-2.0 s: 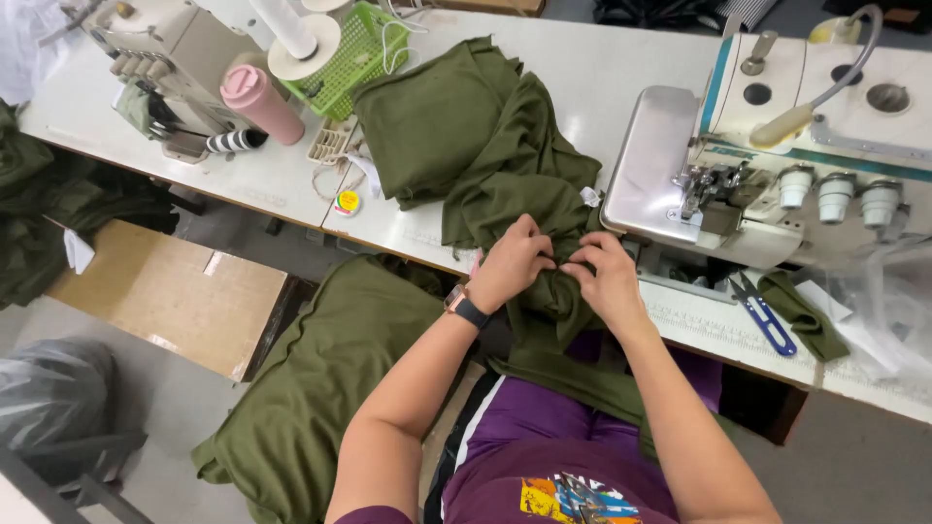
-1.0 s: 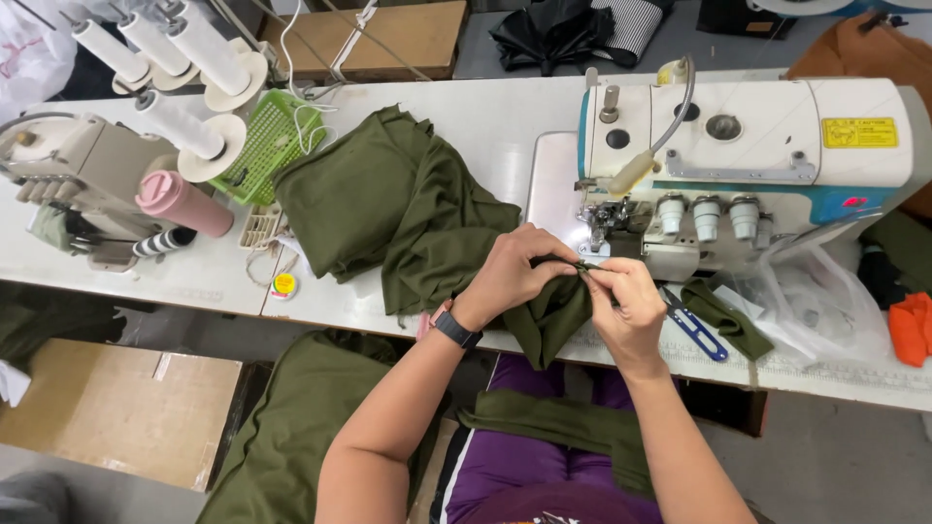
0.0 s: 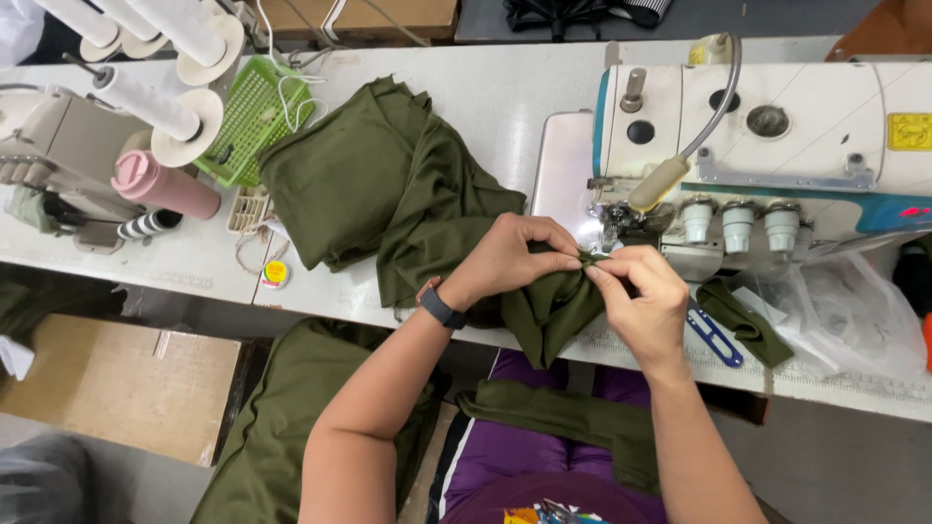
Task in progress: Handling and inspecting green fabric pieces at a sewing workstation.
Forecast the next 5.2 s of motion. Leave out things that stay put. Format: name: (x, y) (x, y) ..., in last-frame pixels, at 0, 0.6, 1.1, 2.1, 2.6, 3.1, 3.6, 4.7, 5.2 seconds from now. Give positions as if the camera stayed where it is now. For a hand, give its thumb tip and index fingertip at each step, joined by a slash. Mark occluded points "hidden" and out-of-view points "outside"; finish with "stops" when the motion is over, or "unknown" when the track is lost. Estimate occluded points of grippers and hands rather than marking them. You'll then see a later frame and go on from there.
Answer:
olive green garment: (449, 240) (443, 255) (442, 256) (449, 248) (451, 275) (440, 288) (446, 280) (462, 257) (466, 243)
left hand: (580, 264)/(581, 255) (565, 293)/(567, 279) (569, 282)/(574, 270) (574, 278)/(579, 274) (556, 308)/(570, 304) (540, 339)/(550, 330) (503, 337)/(509, 336) (567, 231)/(562, 216) (585, 193)/(579, 180)
right hand: (590, 264)/(597, 266) (577, 292)/(582, 289) (579, 285)/(590, 287) (593, 278)/(600, 287) (572, 308)/(580, 302) (559, 333)/(557, 326) (558, 321)/(558, 316) (590, 295)/(591, 294) (604, 257)/(608, 256)

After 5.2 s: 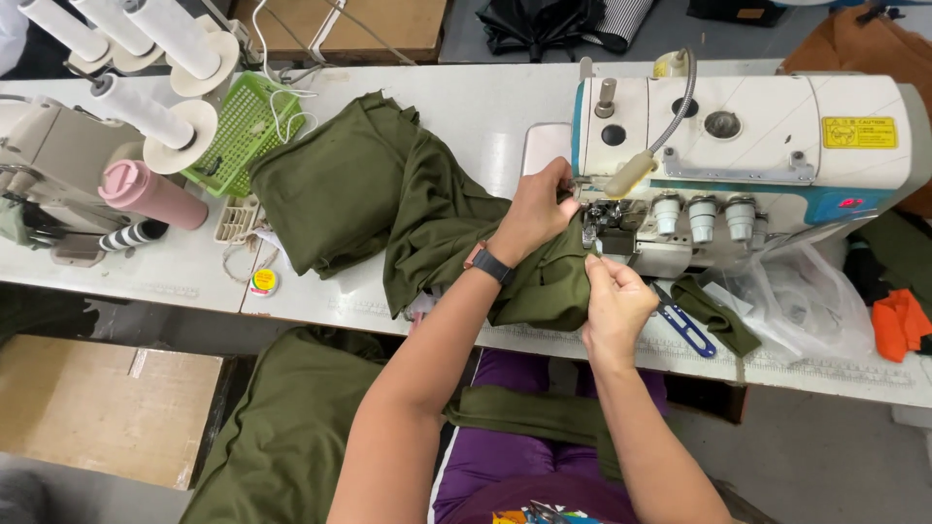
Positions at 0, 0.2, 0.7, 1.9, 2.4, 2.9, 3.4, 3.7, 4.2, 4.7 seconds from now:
olive green garment: (463, 247) (463, 245) (472, 259) (474, 257) (471, 255) (471, 254) (469, 252) (470, 253) (478, 257) (492, 249)
left hand: (574, 199)/(569, 187) (575, 199)/(569, 188) (578, 270)/(590, 261) (579, 265)/(591, 257) (592, 263)/(597, 245) (568, 261)/(585, 252) (568, 259)/(569, 263) (566, 254)/(569, 256) (466, 320)/(449, 307) (522, 297)/(514, 282)
right hand: (594, 257)/(597, 256) (594, 257)/(598, 256) (596, 267)/(601, 264) (591, 271)/(598, 268) (595, 273)/(599, 269) (589, 269)/(594, 266) (588, 267)/(594, 267) (585, 269)/(593, 267) (515, 327)/(507, 301) (644, 314)/(672, 284)

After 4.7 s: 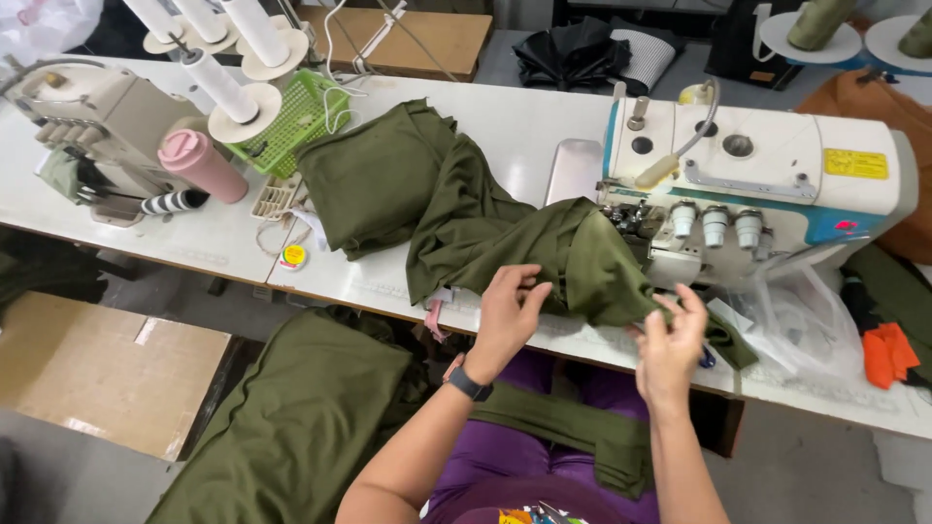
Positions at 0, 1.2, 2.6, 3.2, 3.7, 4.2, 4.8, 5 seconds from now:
olive green garment: (517, 245) (539, 247) (531, 286) (509, 266) (511, 265) (508, 267) (522, 271) (518, 263)
left hand: (545, 284)/(539, 271) (564, 320)/(581, 310) (405, 172)/(413, 184) (557, 320)/(571, 308) (572, 330)/(578, 334) (578, 361)/(583, 350) (564, 370)/(557, 361) (564, 350)/(548, 346)
right hand: (656, 316)/(684, 291) (611, 255)/(597, 263) (576, 328)/(577, 309) (591, 346)/(586, 343) (600, 348)/(592, 334) (607, 350)/(592, 343) (594, 367)/(582, 360) (598, 350)/(589, 362)

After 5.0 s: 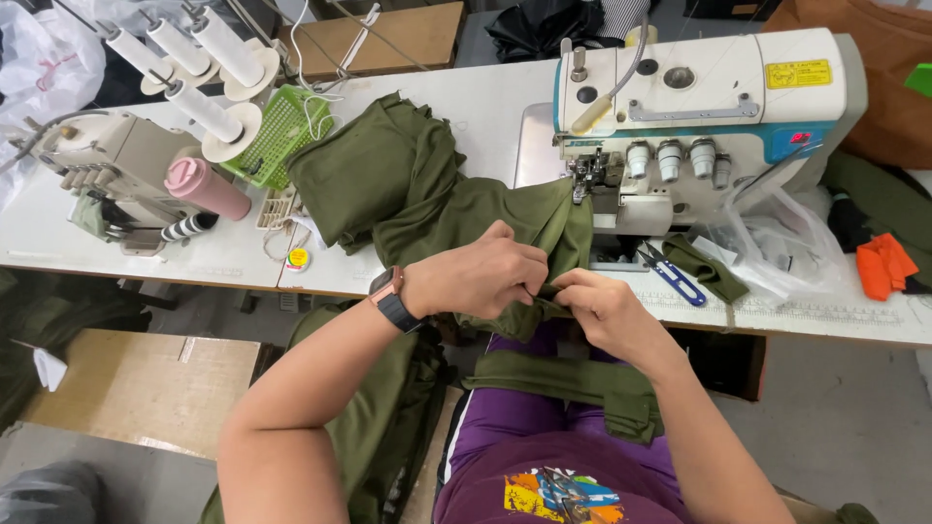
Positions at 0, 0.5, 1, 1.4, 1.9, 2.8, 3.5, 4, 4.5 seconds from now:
olive green garment: (484, 226) (474, 223) (471, 226) (478, 233) (486, 200) (501, 210) (487, 240) (490, 237) (474, 224)
left hand: (534, 300)/(517, 297) (530, 290)/(519, 291) (548, 318)/(545, 306) (477, 192)/(470, 191) (523, 144)/(521, 162) (510, 250)/(502, 240) (547, 346)/(531, 353) (532, 346)/(524, 349) (570, 264)/(563, 262)
right hand: (567, 295)/(561, 308) (545, 324)/(550, 322) (552, 315)/(547, 313) (571, 264)/(574, 246) (462, 237)/(471, 220) (558, 257)/(558, 257) (569, 261)/(574, 272) (565, 259)/(577, 256) (581, 263)/(572, 247)

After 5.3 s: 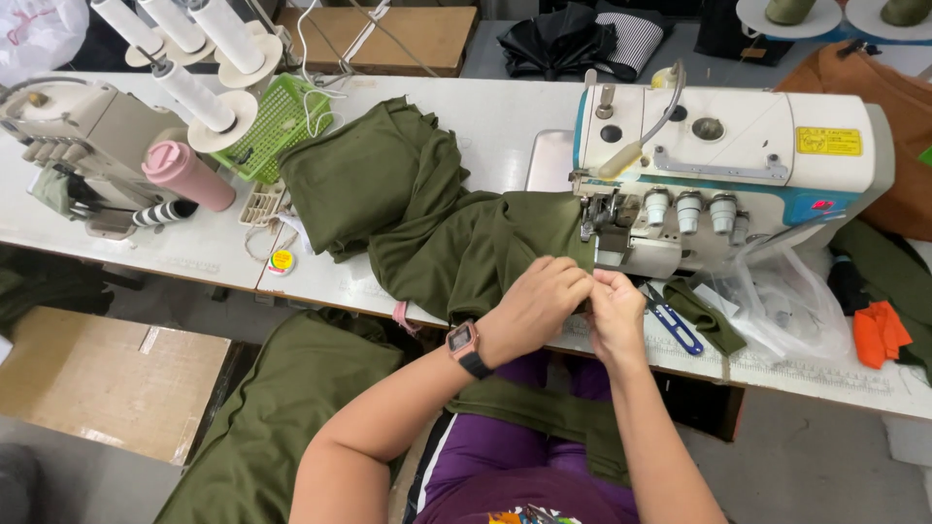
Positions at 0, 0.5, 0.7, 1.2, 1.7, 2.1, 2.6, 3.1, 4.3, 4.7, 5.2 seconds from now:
olive green garment: (488, 247) (492, 265) (492, 269) (491, 269) (490, 259) (484, 249) (480, 242) (474, 229) (491, 242) (487, 243) (481, 244)
left hand: (570, 295)/(578, 297) (542, 362)/(541, 369) (542, 367)/(542, 372) (556, 378)/(550, 385) (551, 360)/(549, 368) (563, 324)/(566, 327) (582, 276)/(583, 280) (563, 259)/(553, 247) (587, 258)/(584, 264) (577, 275)/(584, 254) (579, 271)/(590, 248)
right hand: (585, 276)/(588, 272) (586, 277)/(591, 274) (582, 281)/(588, 276) (584, 295)/(583, 285) (584, 287)/(584, 275) (584, 293)/(580, 274) (593, 286)/(577, 278) (583, 286)/(573, 268) (556, 305)/(552, 316) (563, 324)/(553, 326) (562, 328)/(549, 326)

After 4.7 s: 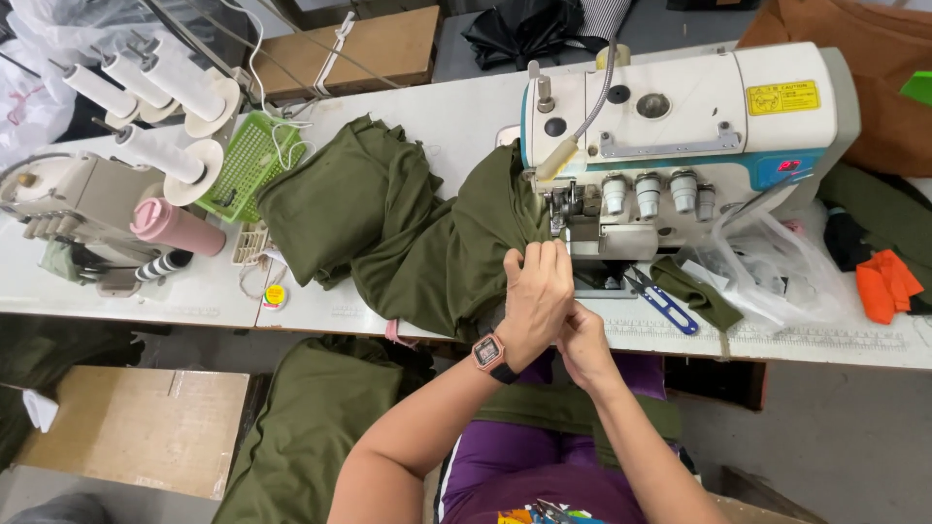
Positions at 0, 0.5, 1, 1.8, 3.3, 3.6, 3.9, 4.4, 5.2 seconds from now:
olive green garment: (459, 247) (455, 249) (481, 250) (474, 258) (450, 274) (449, 272) (456, 274) (458, 270) (462, 267)
left hand: (551, 267)/(555, 245) (551, 263)/(558, 239) (492, 170)/(490, 187) (576, 328)/(599, 324) (435, 295)/(420, 293) (484, 373)/(477, 374) (480, 375)/(473, 374) (474, 381)/(469, 378) (505, 393)/(501, 392)
right hand: (551, 317)/(539, 320) (554, 320)/(539, 320) (505, 315)/(523, 288) (490, 284)/(488, 271) (508, 302)/(505, 307) (542, 317)/(536, 314) (538, 283)/(542, 286) (539, 284)/(545, 286) (556, 275)/(565, 275)

